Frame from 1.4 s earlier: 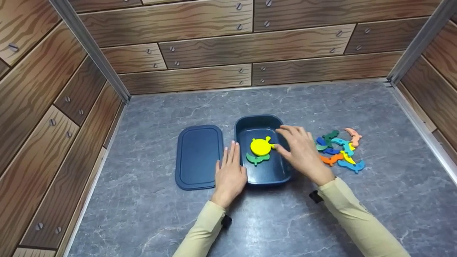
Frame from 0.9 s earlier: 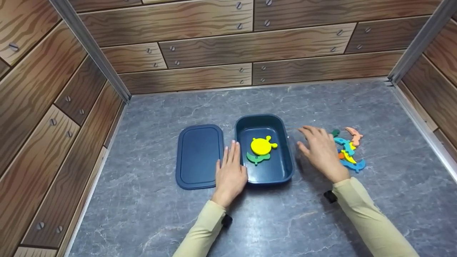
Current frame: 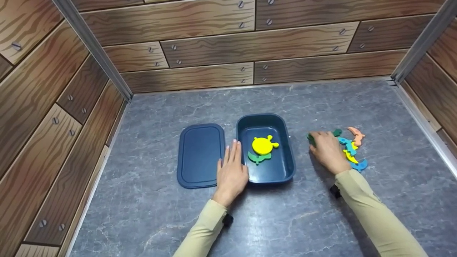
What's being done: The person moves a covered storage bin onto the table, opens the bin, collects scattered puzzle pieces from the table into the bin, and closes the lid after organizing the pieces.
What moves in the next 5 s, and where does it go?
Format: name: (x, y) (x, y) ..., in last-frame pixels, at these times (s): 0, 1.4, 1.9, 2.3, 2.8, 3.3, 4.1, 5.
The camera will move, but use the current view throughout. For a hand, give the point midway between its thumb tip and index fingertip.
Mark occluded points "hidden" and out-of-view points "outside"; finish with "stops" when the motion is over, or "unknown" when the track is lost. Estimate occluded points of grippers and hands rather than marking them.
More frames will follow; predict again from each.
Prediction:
green puzzle piece: (311, 140) (301, 131) (290, 131) (279, 132) (266, 137) (260, 143) (274, 162) (274, 162)
right hand: (314, 143) (303, 136) (293, 136) (285, 137) (273, 142) (267, 146) (279, 142) (306, 137)

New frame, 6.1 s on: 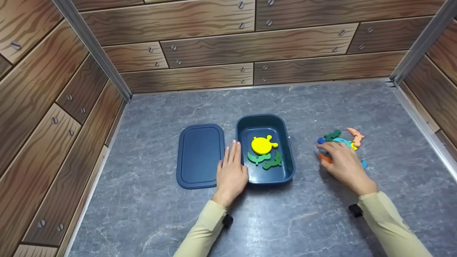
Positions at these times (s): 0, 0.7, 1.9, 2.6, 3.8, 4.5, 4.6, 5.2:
orange puzzle piece: (326, 158) (327, 160) (323, 151) (312, 144) (272, 137) (252, 155) (253, 168) (253, 168)
right hand: (322, 155) (326, 162) (321, 153) (310, 147) (274, 141) (263, 142) (265, 142) (288, 138)

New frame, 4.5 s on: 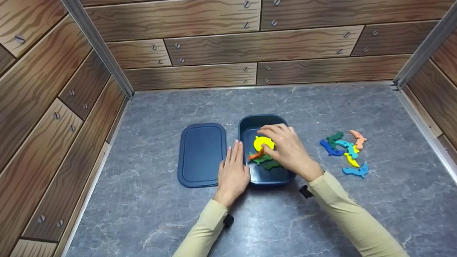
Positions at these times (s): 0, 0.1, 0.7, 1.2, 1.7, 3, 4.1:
orange puzzle piece: (256, 155) (258, 169) stops
dark blue puzzle piece: (330, 148) (330, 148) (330, 148) (330, 148) (330, 148) (326, 147) (320, 141)
right hand: (265, 143) (268, 142) (291, 139) (311, 137) (320, 142) (328, 150) (322, 145)

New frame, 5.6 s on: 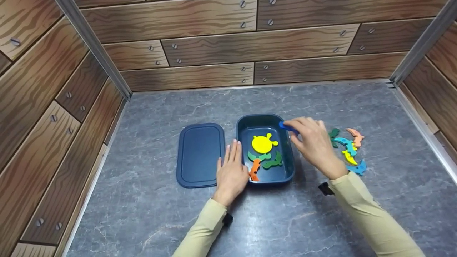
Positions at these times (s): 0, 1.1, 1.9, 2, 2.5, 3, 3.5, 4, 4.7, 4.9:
dark blue puzzle piece: (288, 128) (261, 150) stops
right hand: (291, 132) (265, 145) (293, 137) (297, 136) (315, 134) (326, 135) (331, 138) stops

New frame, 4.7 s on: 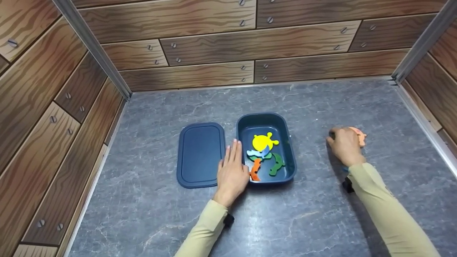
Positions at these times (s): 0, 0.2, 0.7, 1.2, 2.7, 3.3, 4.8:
dark green puzzle piece: (332, 134) (334, 135) (336, 136) (334, 137) (315, 125) (297, 124) (249, 138)
right hand: (332, 138) (334, 138) (336, 139) (333, 141) (314, 130) (297, 130) (273, 140)

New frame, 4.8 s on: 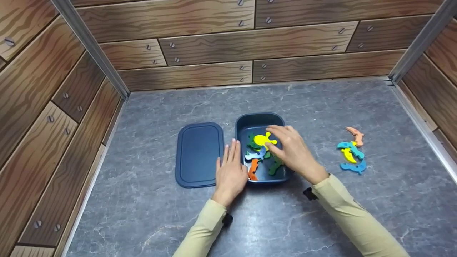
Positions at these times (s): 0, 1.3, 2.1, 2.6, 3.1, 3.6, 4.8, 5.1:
salmon pink puzzle piece: (356, 135) (356, 135) (356, 135) (353, 130) (352, 130) (351, 131) (334, 123) (323, 119)
right hand: (271, 140) (331, 128) (357, 127) (356, 129) (354, 133) (354, 137) (337, 129) (326, 126)

